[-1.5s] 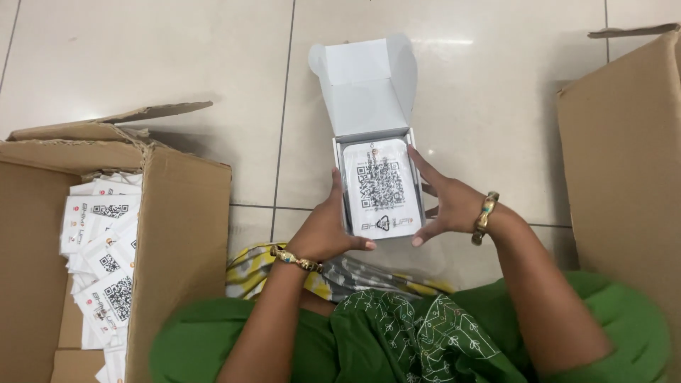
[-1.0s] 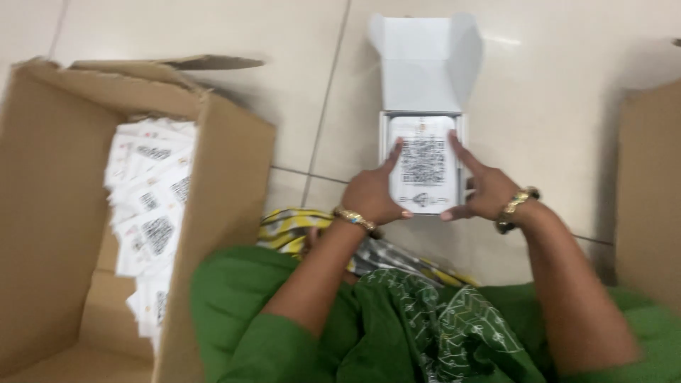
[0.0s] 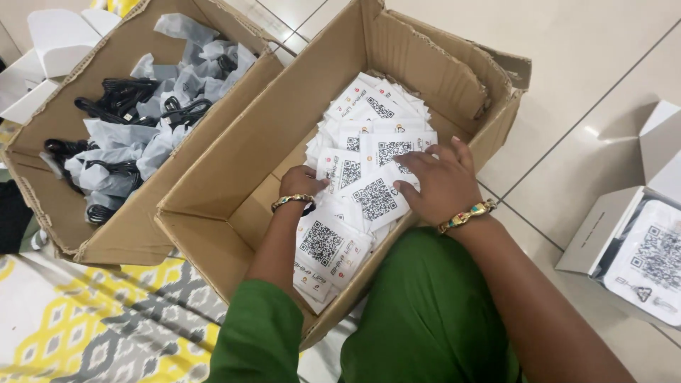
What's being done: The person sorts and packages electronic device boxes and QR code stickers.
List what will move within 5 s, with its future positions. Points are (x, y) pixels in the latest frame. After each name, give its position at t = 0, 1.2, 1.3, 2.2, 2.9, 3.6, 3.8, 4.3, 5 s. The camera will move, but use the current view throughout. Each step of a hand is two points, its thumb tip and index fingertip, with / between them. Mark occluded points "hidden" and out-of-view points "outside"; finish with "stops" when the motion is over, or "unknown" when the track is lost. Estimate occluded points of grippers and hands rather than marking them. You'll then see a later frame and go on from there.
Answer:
white Jio product box: (636, 247) (636, 247) (636, 247) outside outside outside outside outside outside
QR code sticker: (340, 172) (654, 238) (664, 242) outside hidden hidden hidden hidden hidden
left hand: (327, 183)/(312, 177) (635, 292)/(650, 246) (640, 294)/(651, 249) outside (602, 247)/(610, 215) (591, 289)/(568, 252) (600, 287)/(629, 206) (587, 279)/(643, 249) (680, 299)/outside
right hand: (399, 185)/(399, 160) outside outside outside outside (650, 326)/(672, 285) (651, 317)/outside (644, 309)/(663, 272) outside

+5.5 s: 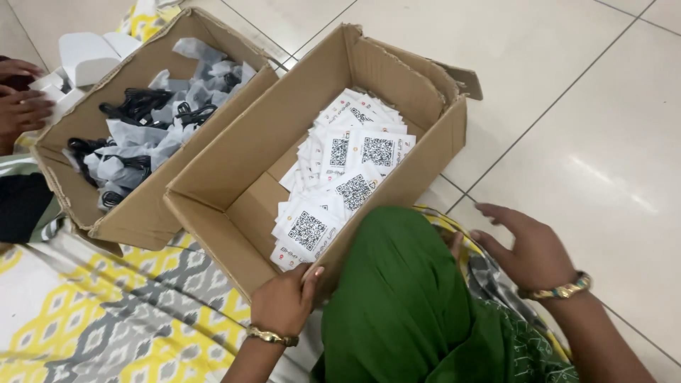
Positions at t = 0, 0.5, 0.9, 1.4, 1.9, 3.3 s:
cardboard carton of QR stickers: (319, 170) (307, 166) (306, 173) (312, 178) (304, 174) (444, 155)
left hand: (316, 272)/(310, 271) (315, 268)/(307, 267) (318, 271)/(308, 271) (312, 275)/(302, 279) (330, 273)/(322, 271) (476, 245)/(472, 225)
right hand: (472, 234)/(478, 207) (410, 185)/(382, 168) (408, 198)/(380, 170) (409, 197)/(391, 171) (412, 175)/(387, 169) outside

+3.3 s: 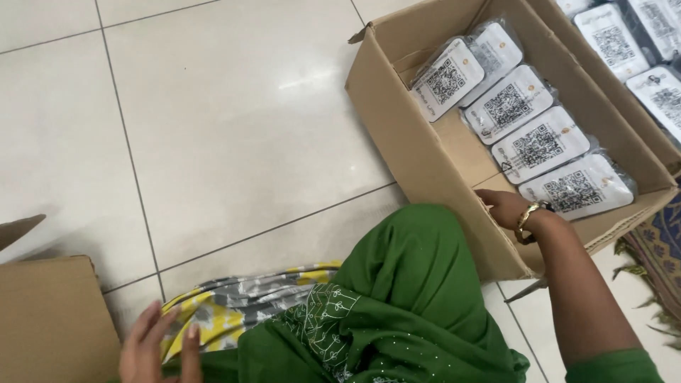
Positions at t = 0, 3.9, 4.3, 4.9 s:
white Jio product box: hidden hidden outside (233, 196)
right hand: (481, 213)/(469, 195) (320, 257)/(314, 237) (284, 205)/(264, 195) (297, 205)/(314, 207)

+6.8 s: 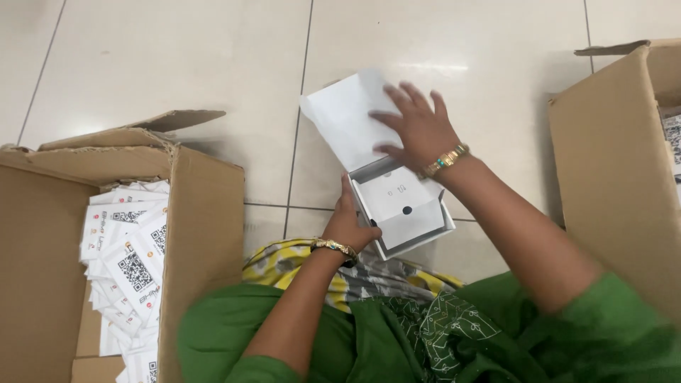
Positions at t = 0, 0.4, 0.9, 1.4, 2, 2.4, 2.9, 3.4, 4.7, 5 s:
white Jio product box: (399, 202) (411, 204) (419, 183) (598, 160) (598, 160) (598, 160) (598, 160) (423, 172) (406, 175) (406, 175)
plastic-wrapped QR speaker device: hidden hidden outside outside outside (439, 213) (408, 195) (406, 190) (348, 239) (348, 239)
QR code sticker: hidden hidden hidden hidden hidden hidden hidden hidden (165, 270) (103, 266)
left hand: (381, 234)/(337, 174) (385, 249)/(354, 177) (364, 233)/(366, 194) (496, 244)/(513, 208) (560, 194)/(558, 114) (415, 177)/(417, 167) (401, 208)/(364, 167) (396, 240)/(363, 165) (176, 286)/(156, 290) (106, 289)/(102, 293)
right hand: (382, 156)/(374, 116) (416, 226)/(404, 205) (401, 197)/(389, 180) outside outside (469, 161)/(470, 125) (423, 186)/(434, 162) (429, 238)/(434, 165) (171, 295)/(152, 273) (150, 287)/(140, 270)

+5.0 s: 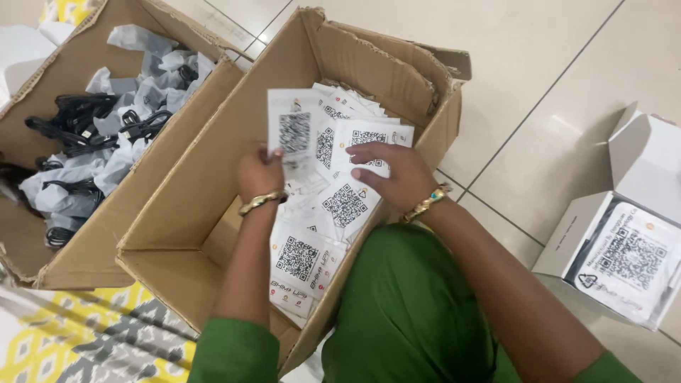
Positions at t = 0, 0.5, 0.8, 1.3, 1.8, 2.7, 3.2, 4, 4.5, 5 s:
white Jio product box: (615, 253) (615, 253) (615, 253) (615, 253) outside outside outside outside outside outside
QR code sticker: (295, 133) outside (671, 247) (666, 247) (661, 245) outside outside outside outside hidden
left hand: (286, 154)/(278, 155) (612, 229)/(603, 137) (604, 250)/(609, 192) (604, 260)/(623, 217) (600, 279)/(619, 218) (636, 292)/(653, 233) (650, 235)/outside (635, 238)/(670, 171) (634, 234)/(667, 171) (604, 231)/(644, 174)
right hand: (360, 179)/(356, 159) outside (675, 264)/outside (656, 273)/(675, 235) (618, 308)/(663, 237) outside outside outside outside outside

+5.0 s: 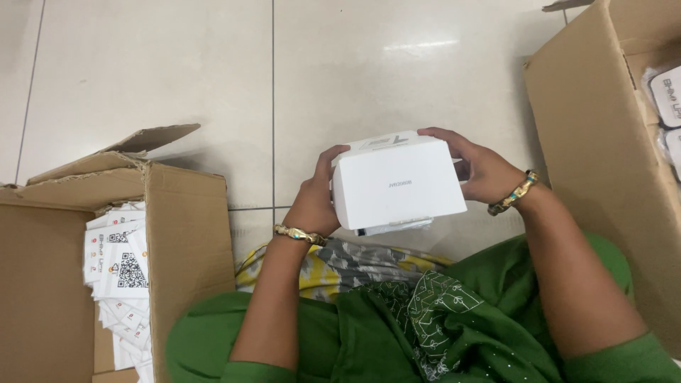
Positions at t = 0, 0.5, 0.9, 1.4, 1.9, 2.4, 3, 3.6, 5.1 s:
cardboard carton of QR stickers: (106, 277) (106, 277) (106, 277) (106, 277) (106, 277) (106, 277) (106, 277) (106, 277) (66, 373)
white Jio product box: (396, 183) (386, 189) (395, 187) (404, 184) outside hidden hidden hidden hidden
left hand: (354, 203)/(342, 147) (352, 216)/(333, 206) (384, 241)/(373, 236) (370, 225)/(382, 178) (426, 96)/(428, 61) (364, 272)/(353, 230) (357, 252)/(345, 219) (163, 285)/(128, 266) (197, 366)/(166, 307)
right hand: (438, 196)/(422, 131) (419, 210)/(440, 184) (428, 248)/(427, 229) (435, 222)/(410, 186) (439, 68)/(447, 35) (429, 208)/(430, 173) (410, 247)/(407, 222) (423, 235)/(420, 219) (175, 318)/(171, 292)

